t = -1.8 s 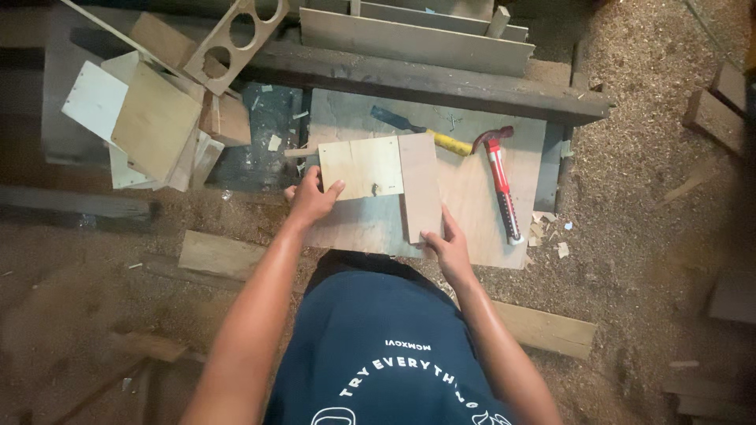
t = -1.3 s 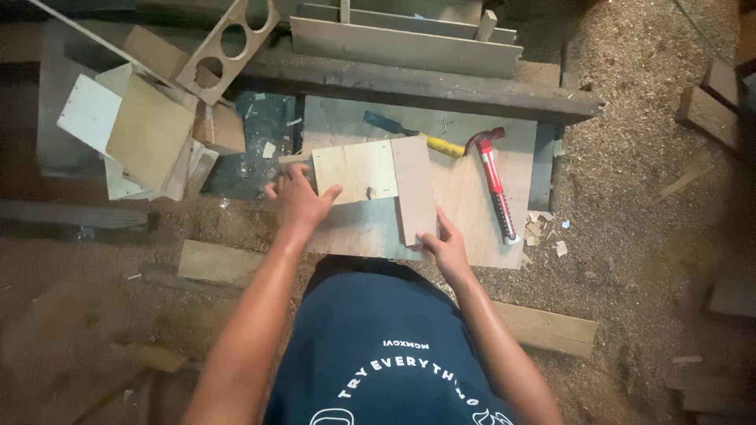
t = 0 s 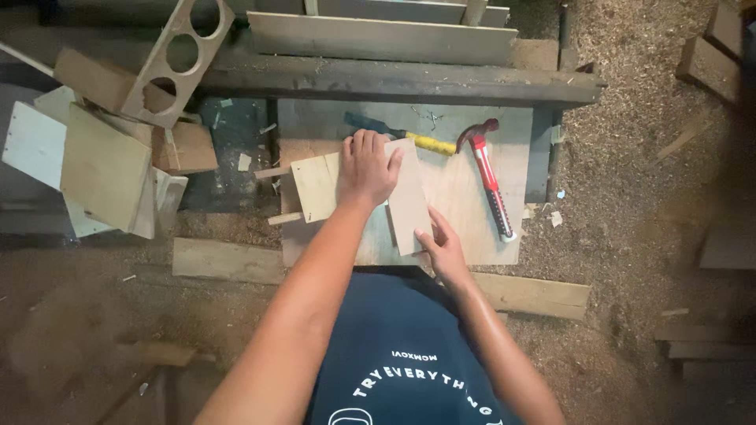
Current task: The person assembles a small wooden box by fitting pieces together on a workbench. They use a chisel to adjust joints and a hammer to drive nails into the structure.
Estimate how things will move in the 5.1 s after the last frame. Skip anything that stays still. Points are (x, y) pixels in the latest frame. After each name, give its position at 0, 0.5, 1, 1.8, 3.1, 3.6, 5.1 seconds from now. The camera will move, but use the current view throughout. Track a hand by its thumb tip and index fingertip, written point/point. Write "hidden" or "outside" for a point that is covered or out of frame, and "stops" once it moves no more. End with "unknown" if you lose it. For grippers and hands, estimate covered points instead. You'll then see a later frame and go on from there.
pale wooden box with two legs: (333, 184) (335, 186) (334, 186) (334, 187) (334, 189) (336, 188) (329, 207)
brown rectangular plywood strip: (408, 197) (404, 196) (404, 195) (403, 198) (403, 196) (404, 200) (382, 177)
left hand: (399, 155)/(385, 145) (375, 162)/(369, 145) (377, 163)/(371, 146) (376, 163)/(372, 147) (381, 160)/(370, 150) (384, 162)/(372, 151) (297, 168)/(297, 154)
right hand: (417, 232)/(424, 206) (418, 232)/(427, 207) (415, 231)/(425, 207) (415, 233)/(421, 211) (418, 231)/(425, 210) (444, 216)/(440, 219) (400, 207)/(408, 192)

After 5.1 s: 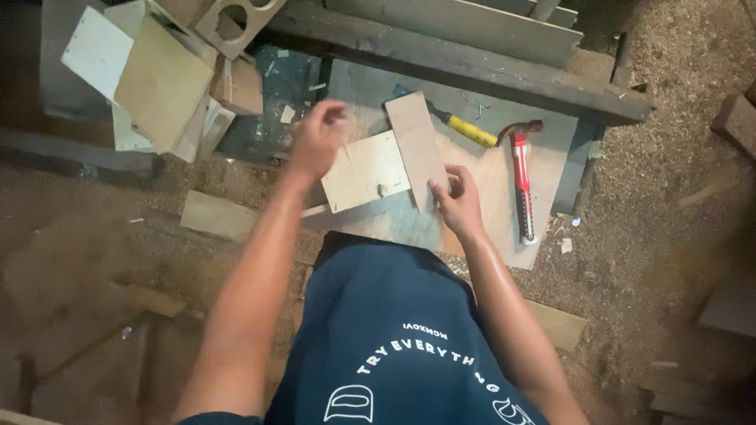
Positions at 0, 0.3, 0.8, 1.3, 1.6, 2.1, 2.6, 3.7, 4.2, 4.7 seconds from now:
pale wooden box with two legs: (363, 171) (363, 171) (357, 176) (359, 173) (364, 178) (397, 181) stops
brown rectangular plywood strip: (418, 151) (414, 157) (416, 159) (418, 157) (424, 160) (433, 129) (431, 123) stops
left hand: (339, 124)/(342, 111) (281, 184)/(272, 178) (314, 214)/(297, 219) (312, 206)/(299, 211) (334, 210)/(322, 202) (387, 227)/(383, 229) (375, 113)/(373, 115) (383, 109)/(386, 112) (375, 95)/(377, 105) (348, 98)/(343, 80)
right hand: (431, 183)/(441, 171) (427, 188)/(438, 176) (427, 192)/(437, 178) (443, 176)/(444, 169) (453, 173)/(449, 169) (468, 194)/(482, 188) (473, 154)/(472, 152) (467, 152)/(463, 154) (483, 156)/(475, 156) (500, 169)/(492, 174)

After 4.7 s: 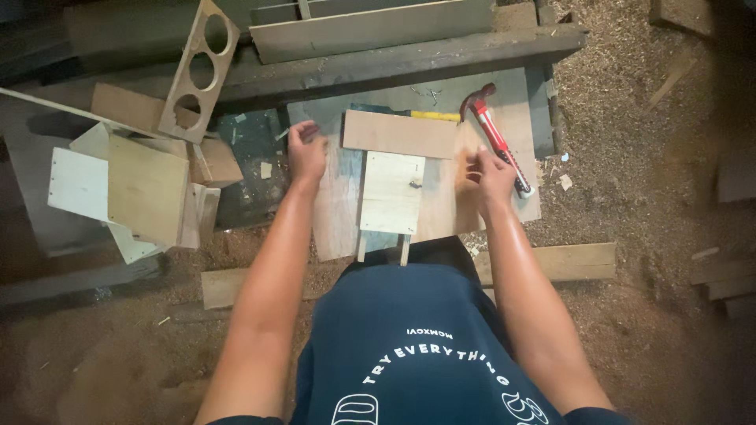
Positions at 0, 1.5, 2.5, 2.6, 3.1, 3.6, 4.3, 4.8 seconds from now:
pale wooden box with two legs: (392, 192) (396, 193) (398, 192) (398, 192) (398, 192) (398, 191) (367, 175) (357, 169)
brown rectangular plywood strip: (399, 135) (396, 134) (397, 134) (397, 133) (398, 132) (398, 130) (400, 140) (409, 156)
left hand: (322, 136)/(312, 121) (374, 210)/(368, 210) (367, 138)/(362, 136) (368, 139)/(359, 138) (369, 139)/(360, 137) (376, 190)/(358, 184) (375, 187)/(339, 150) (366, 205)/(347, 139)
right hand: (480, 149)/(474, 156) (421, 201)/(425, 182) (436, 141)/(433, 136) (436, 140)/(434, 137) (437, 140)/(435, 136) (432, 186)/(431, 179) (365, 236)/(376, 208) (387, 235)/(376, 230)

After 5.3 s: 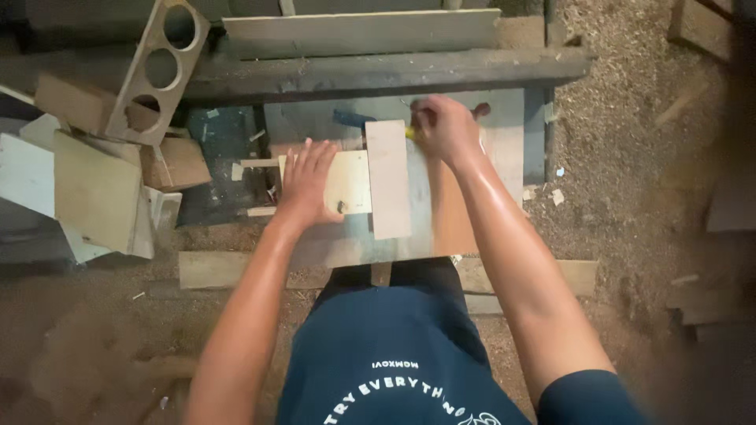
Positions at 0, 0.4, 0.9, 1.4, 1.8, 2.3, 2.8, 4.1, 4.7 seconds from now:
red claw hammer: (482, 132) (482, 132) (482, 132) (482, 132) (475, 140) (484, 152) (433, 111) (433, 105) (422, 106)
small metal nail: hidden hidden (389, 189) (403, 141) (396, 82) stops
left hand: (341, 220)/(333, 145) (340, 224)/(332, 147) (379, 191)/(377, 184) (396, 141)/(391, 134) (385, 86)/(383, 81) (385, 83)/(380, 82) stops
right hand: (422, 114)/(418, 109) (412, 109)/(415, 107) (400, 192)/(405, 191) (416, 144)/(419, 140) (475, 144)/(484, 132) (484, 170)/(490, 166) (432, 127)/(436, 137) (432, 123)/(432, 132) (423, 125)/(426, 129)

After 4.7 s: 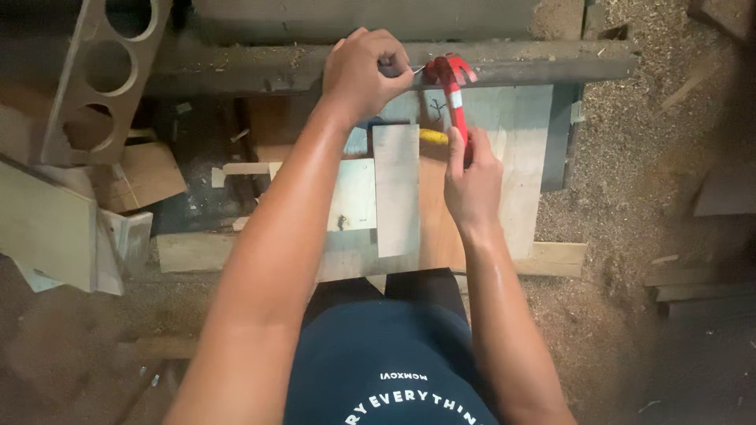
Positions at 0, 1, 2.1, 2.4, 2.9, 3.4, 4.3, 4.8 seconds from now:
left hand: (409, 73)/(399, 72) (414, 83)/(414, 82) (411, 80)/(410, 81) (407, 81)/(411, 86) (412, 80)/(421, 96) (411, 79)/(419, 89) stops
right hand: (455, 132)/(456, 134) (462, 135)/(461, 146) (461, 125)/(465, 128) (458, 128)/(462, 126) (451, 128)/(452, 127) (458, 126)/(458, 126) (457, 126)/(460, 125) (461, 119)/(470, 124)

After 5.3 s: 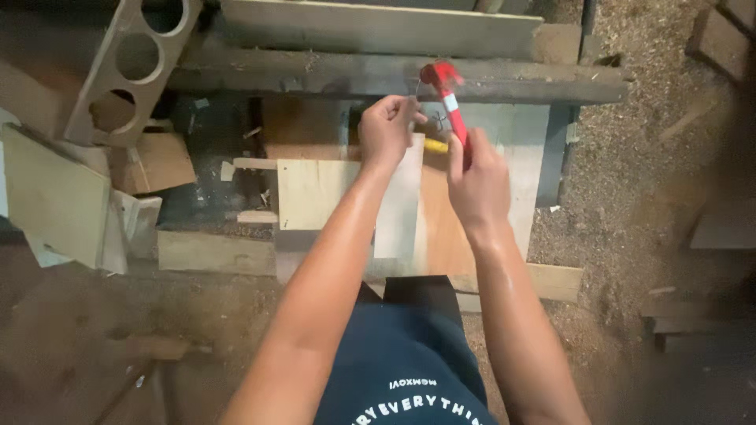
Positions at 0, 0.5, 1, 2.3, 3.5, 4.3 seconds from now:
red claw hammer: (454, 114) (457, 120) (494, 127) (493, 118) (460, 121) (443, 113)
small metal nail: (417, 90) (422, 96) (445, 127) (450, 138) (409, 91) (409, 89)
left hand: (413, 101)/(421, 110) (415, 103)/(421, 115) (432, 131)/(435, 145) (441, 146)/(442, 140) (402, 100)/(400, 101) (400, 99)/(399, 99)
right hand: (454, 141)/(462, 146) (454, 142)/(463, 146) (466, 137)/(462, 134) (464, 130)/(462, 141) (460, 142)/(444, 151) (441, 135)/(445, 150)

